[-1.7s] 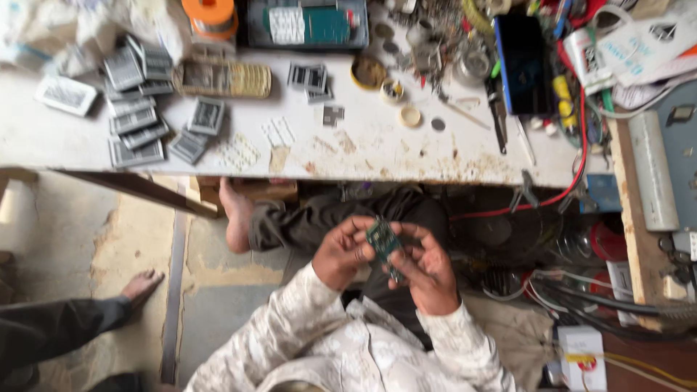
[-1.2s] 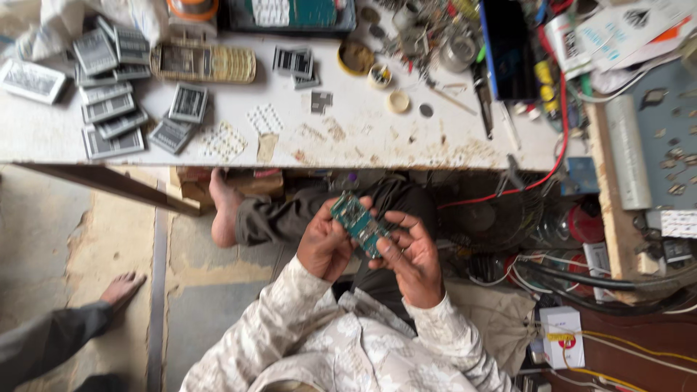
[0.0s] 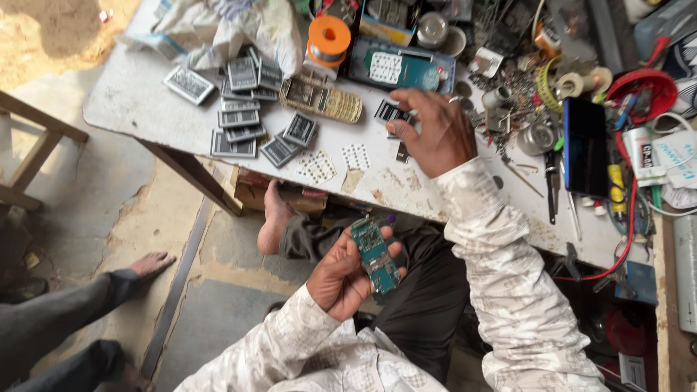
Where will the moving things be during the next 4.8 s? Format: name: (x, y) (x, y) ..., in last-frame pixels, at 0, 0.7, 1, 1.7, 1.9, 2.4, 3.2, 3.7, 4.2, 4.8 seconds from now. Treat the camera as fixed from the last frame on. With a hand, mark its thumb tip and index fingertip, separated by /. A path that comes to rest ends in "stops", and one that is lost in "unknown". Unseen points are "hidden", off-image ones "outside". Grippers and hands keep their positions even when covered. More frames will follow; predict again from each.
green phone circuit board with screen: (375, 256) (379, 269) (380, 274) (383, 274) (386, 276) (392, 279) stops
black and silver Samsung battery: (392, 112) (402, 277) (404, 271) (386, 273) (389, 277) (395, 280) stops
left hand: (352, 249)/(365, 228) (361, 258)/(380, 246) (362, 263)/(378, 246) (367, 264)/(381, 241) (372, 269)/(385, 242) (380, 275)/(394, 245) stops
right hand: (388, 126)/(398, 97) (400, 286)/(412, 255) (402, 279)/(414, 263) (386, 295)/(387, 278) (389, 297)/(390, 280) (394, 301)/(398, 285) stops

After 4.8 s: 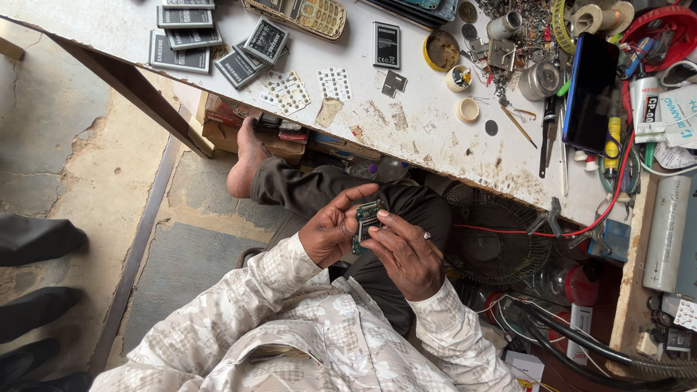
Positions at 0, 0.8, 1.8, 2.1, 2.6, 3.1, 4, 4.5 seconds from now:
green phone circuit board with screen: (365, 224) (368, 223) (398, 251) (398, 254) (408, 252) (432, 237) (417, 252) (423, 248)
left hand: (352, 222)/(370, 190) (361, 217)/(368, 207) (370, 250)/(376, 240) (375, 255)/(378, 245) (383, 255)/(389, 242) (410, 240)/(419, 228) (394, 253)/(415, 238) (403, 263)/(441, 212)
right hand: (365, 243)/(374, 229) (367, 235)/(377, 209) (406, 256)/(381, 229) (406, 260)/(381, 235) (409, 248)/(383, 225) (425, 234)/(404, 209) (410, 252)/(386, 230) (419, 242)/(385, 226)

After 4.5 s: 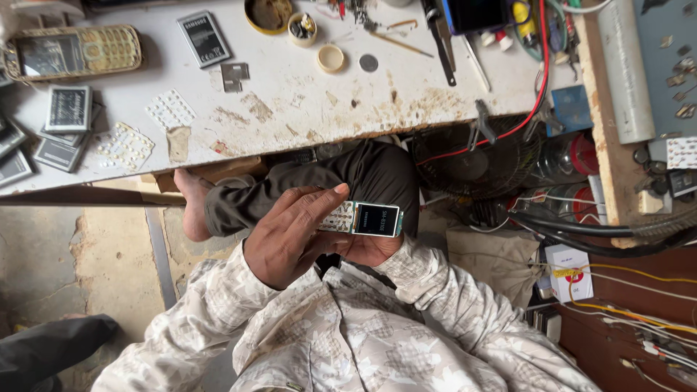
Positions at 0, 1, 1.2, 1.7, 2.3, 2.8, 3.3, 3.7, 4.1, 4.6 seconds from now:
green phone circuit board with screen: (363, 218) (311, 101) (314, 102) (319, 102) (320, 99) (317, 39) (310, 38) (308, 34) (311, 40) (311, 42)
left hand: (341, 247)/(340, 185) (289, 145)/(252, 52) (294, 145)/(259, 63) (293, 142)/(264, 80) (297, 142)/(268, 79) (296, 83)/(245, 12) (296, 77)/(243, 13) (294, 71)/(239, 6) (293, 79)/(241, 21) (294, 79)/(241, 23)
right hand: (367, 208)/(328, 208) (326, 98)/(280, 84) (327, 99)/(283, 83) (330, 96)/(282, 86) (334, 90)/(281, 85) (343, 33)/(295, 31) (345, 34)/(295, 25) (348, 28)/(298, 24) (342, 29)/(289, 28) (347, 31)/(285, 25)

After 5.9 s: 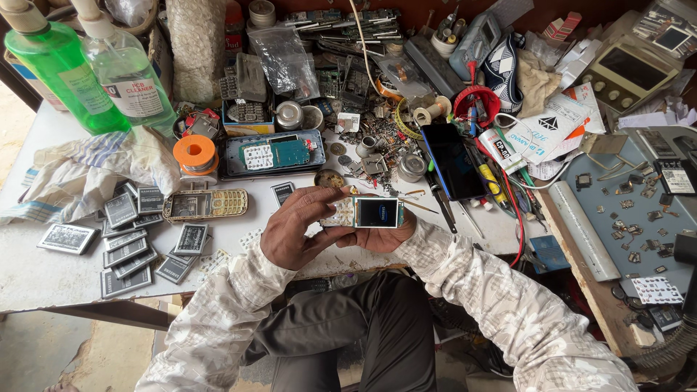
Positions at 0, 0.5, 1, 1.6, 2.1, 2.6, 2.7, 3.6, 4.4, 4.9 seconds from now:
green phone circuit board with screen: (360, 212) (361, 211) (360, 212) (361, 211) (360, 211) (359, 212) (359, 213) (362, 215) (363, 231) (375, 246)
left hand: (350, 235)/(327, 207) (347, 237)/(330, 216) (348, 235)/(332, 217) (348, 236)/(332, 215) (346, 236)/(336, 211) (347, 239)/(336, 213) (347, 239)/(336, 213) (344, 242)/(340, 216) (339, 235)/(355, 220) (352, 261)/(361, 234)
right hand: (379, 203)/(339, 191) (391, 207)/(343, 200) (382, 206)/(342, 201) (386, 204)/(343, 202) (387, 206)/(342, 201) (391, 207)/(340, 193) (392, 207)/(341, 198) (386, 208)/(338, 198) (390, 223)/(345, 211) (407, 237)/(350, 226)

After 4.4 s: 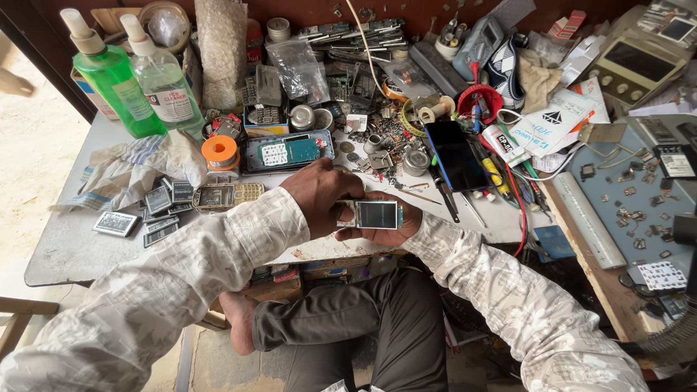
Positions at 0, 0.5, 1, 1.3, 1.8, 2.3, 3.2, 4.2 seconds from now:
green phone circuit board with screen: (365, 215) (375, 227) (377, 230) (375, 212) (335, 162) (353, 187) stops
silver metal tweezers: (474, 209) (474, 209) (474, 209) (474, 209) (474, 209) (490, 215) (455, 201) (414, 200)
left hand: (342, 217)/(357, 204) (353, 240)/(361, 215) (358, 239)/(363, 220) (356, 223)/(357, 205) (334, 173)/(327, 168) (357, 198)/(350, 193) (354, 196)/(348, 192) (352, 193)/(344, 190)
right hand: (390, 207)/(348, 198) (404, 218)/(353, 210) (416, 215)/(343, 214) (389, 201)/(345, 200) (369, 206)/(368, 187) (476, 214)/(490, 202) (465, 187)/(477, 168) (389, 199)/(398, 190)

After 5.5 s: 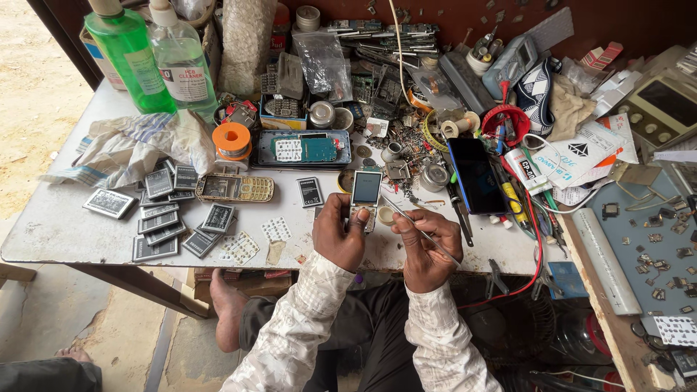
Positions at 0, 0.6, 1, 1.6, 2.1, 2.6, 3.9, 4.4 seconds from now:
silver metal tweezers: (421, 230) (407, 221) (405, 220) (397, 217) (397, 217) (439, 220) (413, 234) (397, 234)
right hand: (403, 222)/(422, 220) (401, 227)/(415, 226) (402, 225)/(415, 226) (390, 224)/(403, 223) (390, 222)/(402, 222) (434, 224)/(447, 227) (400, 232)/(416, 230) (382, 232)/(397, 229)

